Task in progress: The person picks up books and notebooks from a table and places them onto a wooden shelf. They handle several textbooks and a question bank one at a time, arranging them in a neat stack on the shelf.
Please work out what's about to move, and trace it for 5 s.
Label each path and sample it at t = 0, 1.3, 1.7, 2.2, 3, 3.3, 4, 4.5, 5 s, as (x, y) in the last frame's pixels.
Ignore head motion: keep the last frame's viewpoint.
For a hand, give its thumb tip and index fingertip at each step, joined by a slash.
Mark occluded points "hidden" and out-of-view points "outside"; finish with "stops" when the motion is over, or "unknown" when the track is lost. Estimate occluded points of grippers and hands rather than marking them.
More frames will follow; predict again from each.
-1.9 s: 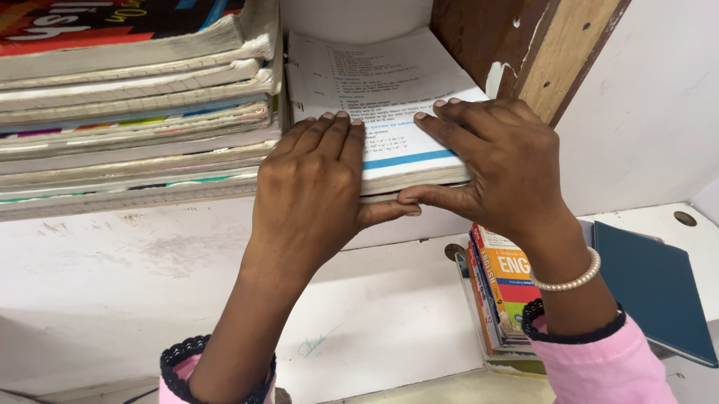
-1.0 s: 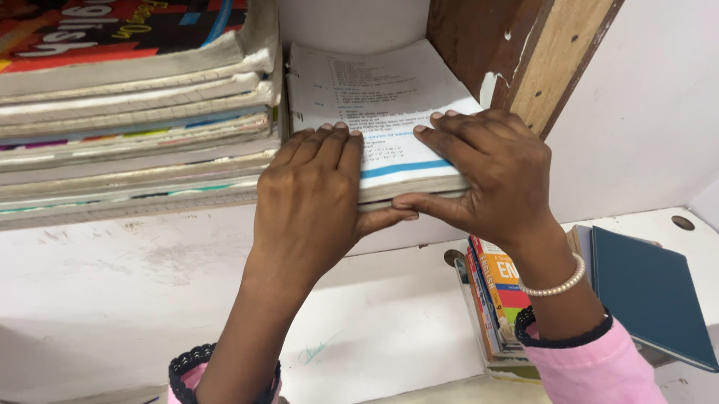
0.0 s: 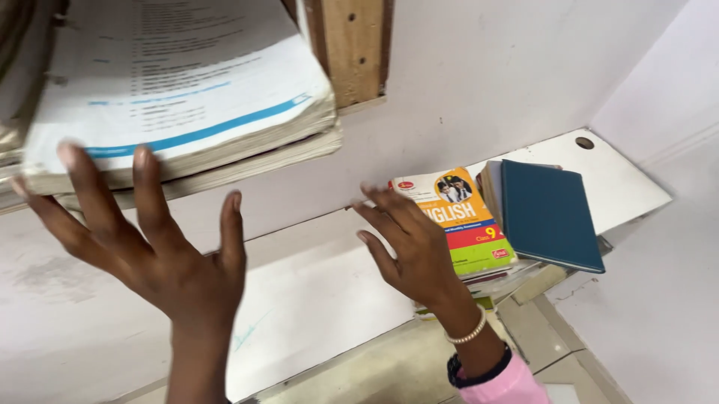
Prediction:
orange and green English Class 9 textbook: (455, 222) (444, 227) (427, 230) (426, 231) (437, 248) (465, 245) (384, 226) (209, 181) (201, 127)
left hand: (235, 203)/(152, 165) (421, 275)/(404, 253) (385, 272)/(376, 258) (402, 265)/(390, 258) (406, 279)/(396, 263) (428, 291)/(411, 252) (276, 365)/(245, 280) (136, 360)/(127, 259) (61, 263)/(135, 204)
right hand: (364, 233)/(357, 205) (452, 254)/(482, 222) (451, 259)/(466, 224) (455, 262)/(464, 248) (474, 265)/(463, 261) (501, 265)/(495, 248) (474, 269)/(484, 195) (362, 201)/(356, 144) (378, 97)/(368, 99)

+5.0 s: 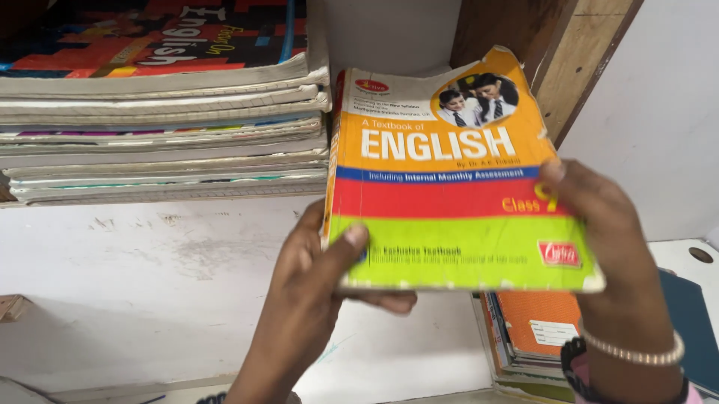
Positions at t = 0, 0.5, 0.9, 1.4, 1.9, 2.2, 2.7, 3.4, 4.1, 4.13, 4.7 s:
orange and green English Class 9 textbook: (447, 168) (445, 147) (435, 140) (422, 125) (423, 121) (422, 115) (421, 116) (419, 115) (416, 114) stops
left hand: (361, 229)/(373, 204) (455, 301)/(394, 186) (397, 194)/(400, 158) (421, 218)/(392, 137) (426, 224)/(389, 129) (427, 221)/(389, 132) (413, 175)/(383, 143) (412, 172)/(377, 148) (409, 168)/(369, 145) stops
right hand: (547, 171)/(526, 169) (553, 248)/(608, 175) (471, 242)/(461, 163) (440, 200)/(445, 137) (429, 195)/(446, 133) (429, 194)/(448, 130) (439, 191)/(468, 137) (440, 191)/(466, 140) (448, 187)/(489, 143) (448, 186)/(489, 142) (455, 125)/(486, 123)

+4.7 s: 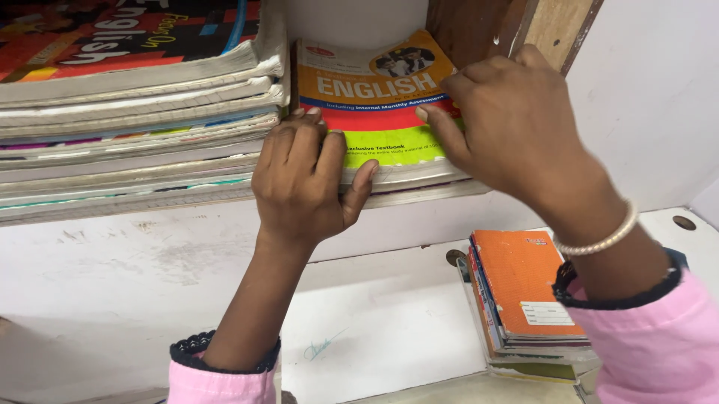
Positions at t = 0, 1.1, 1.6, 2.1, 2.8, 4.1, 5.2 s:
orange notebook with white label: (528, 282) (528, 282) (528, 282) (528, 282) (559, 267) (523, 274) hidden
left hand: (375, 155)/(335, 138) (359, 162)/(338, 145) (368, 212)/(349, 174) (453, 299)/(451, 285) (487, 315)/(470, 289) (479, 312)/(463, 279) (346, 140)/(304, 18)
right hand: (423, 108)/(457, 103) (438, 153)/(434, 133) (447, 210)/(458, 171) (510, 297)/(511, 289) (529, 306)/(564, 282) (507, 344)/(536, 295) (514, 107)/outside

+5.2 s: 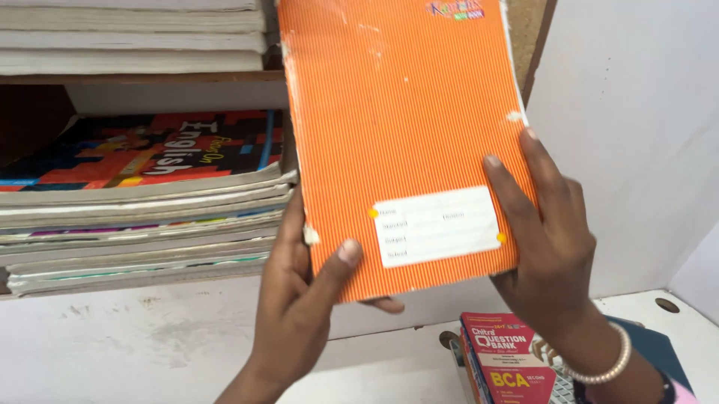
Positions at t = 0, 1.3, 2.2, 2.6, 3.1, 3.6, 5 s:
orange notebook with white label: (407, 135) (371, 73) (370, 75) (367, 70) (386, 78) stops
left hand: (351, 241)/(327, 166) (323, 86)/(319, 79) (309, 82)/(319, 81) (309, 83)/(316, 77) (349, 144)/(354, 82) (498, 328)/(515, 298) outside/(465, 370)
right hand: (465, 216)/(493, 158) (430, 101)/(415, 66) (427, 99)/(413, 65) (425, 90)/(415, 65) (427, 135)/(452, 71) (519, 294)/(526, 260) (500, 394)/(540, 362)

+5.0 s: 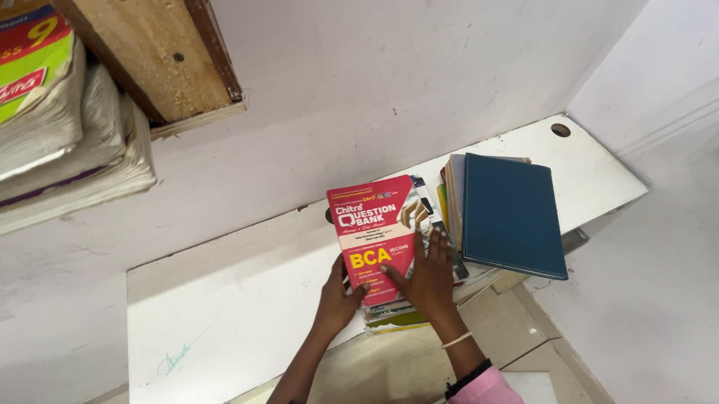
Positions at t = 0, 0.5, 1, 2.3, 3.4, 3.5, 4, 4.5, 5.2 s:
left hand: (368, 285)/(346, 251) (359, 284)/(337, 261) (353, 283)/(336, 258) unknown
right hand: (380, 268)/(422, 227) (404, 264)/(423, 243) (403, 270)/(430, 257) (404, 152)/(397, 31) unknown

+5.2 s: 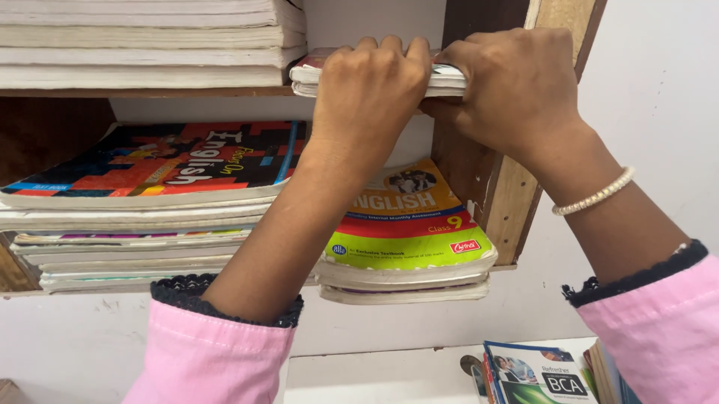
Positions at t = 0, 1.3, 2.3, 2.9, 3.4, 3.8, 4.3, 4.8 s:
red BCA question bank book: (388, 67) (445, 88) hidden hidden hidden hidden hidden hidden
green and white Refresher BCA book: (545, 387) (545, 387) (545, 387) (539, 395) (530, 393) (531, 392) (537, 394) (539, 401)
left hand: (395, 67)/(399, 68) (553, 252)/(568, 148) outside/(515, 391) outside/(488, 382) outside/(473, 390) outside/(479, 395) outside/(489, 399) outside
right hand: (435, 100)/(450, 68) (530, 230)/(580, 133) outside/(575, 398) outside/(581, 396) outside/(555, 401) outside outside outside

